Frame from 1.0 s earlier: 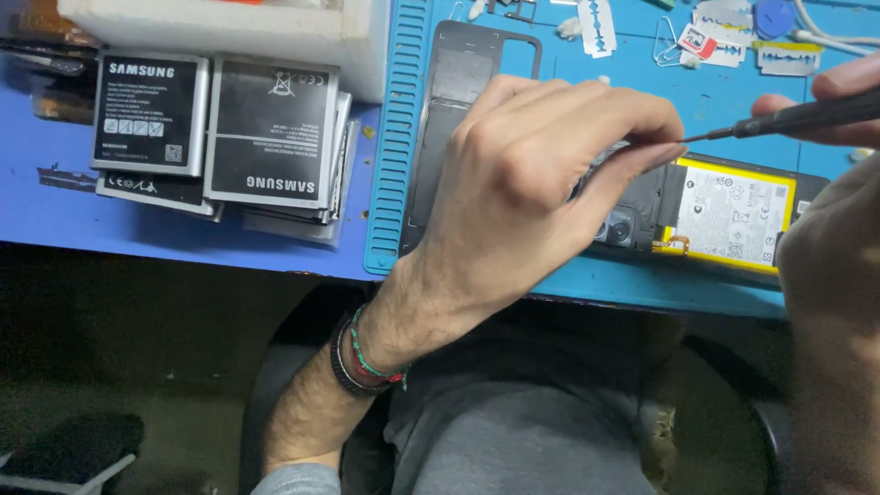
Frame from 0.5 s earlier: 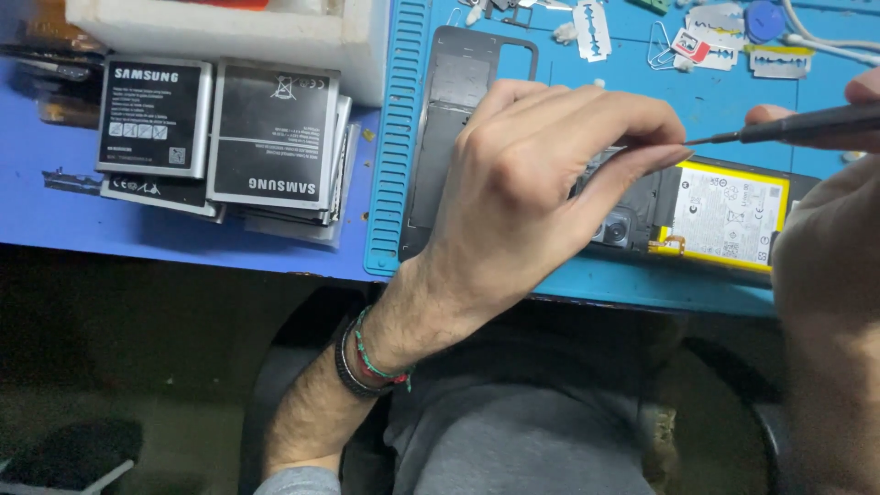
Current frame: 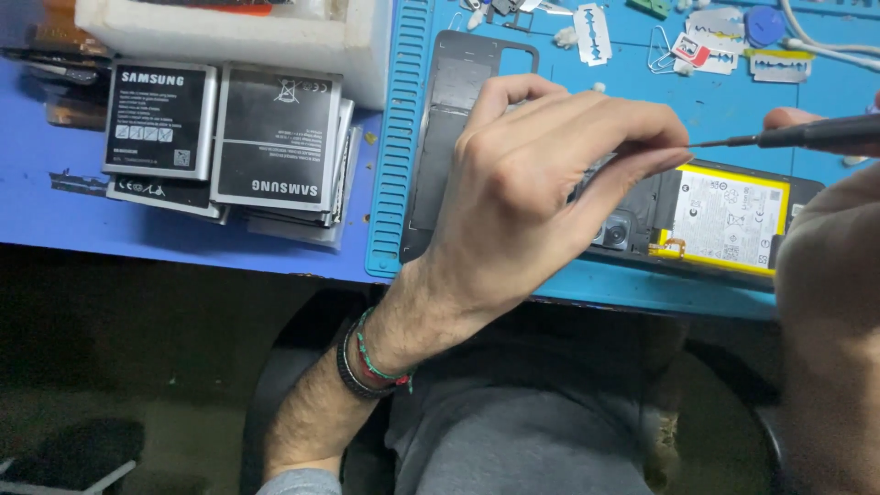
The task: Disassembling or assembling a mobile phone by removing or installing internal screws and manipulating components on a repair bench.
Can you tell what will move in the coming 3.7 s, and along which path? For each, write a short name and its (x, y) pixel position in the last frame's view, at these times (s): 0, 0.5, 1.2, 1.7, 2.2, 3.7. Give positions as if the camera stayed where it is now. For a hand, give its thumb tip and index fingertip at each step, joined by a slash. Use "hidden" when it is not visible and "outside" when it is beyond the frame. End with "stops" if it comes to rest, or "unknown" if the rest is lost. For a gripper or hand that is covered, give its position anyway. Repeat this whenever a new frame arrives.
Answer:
dark gray precision screwdriver: (811, 133) (802, 138) (773, 106) (759, 106) (754, 106) (747, 91)
left hand: (678, 141)/(668, 149) (677, 143)/(668, 150) (665, 209)/(639, 161) (664, 207)/(627, 160) (662, 202)/(617, 120) (652, 295)/(661, 183)
right hand: outside/(869, 106) (854, 119)/(836, 89) (750, 86)/(744, 99) (732, 85)/(753, 86) (729, 86)/(752, 83) (753, 91)/(873, 39)

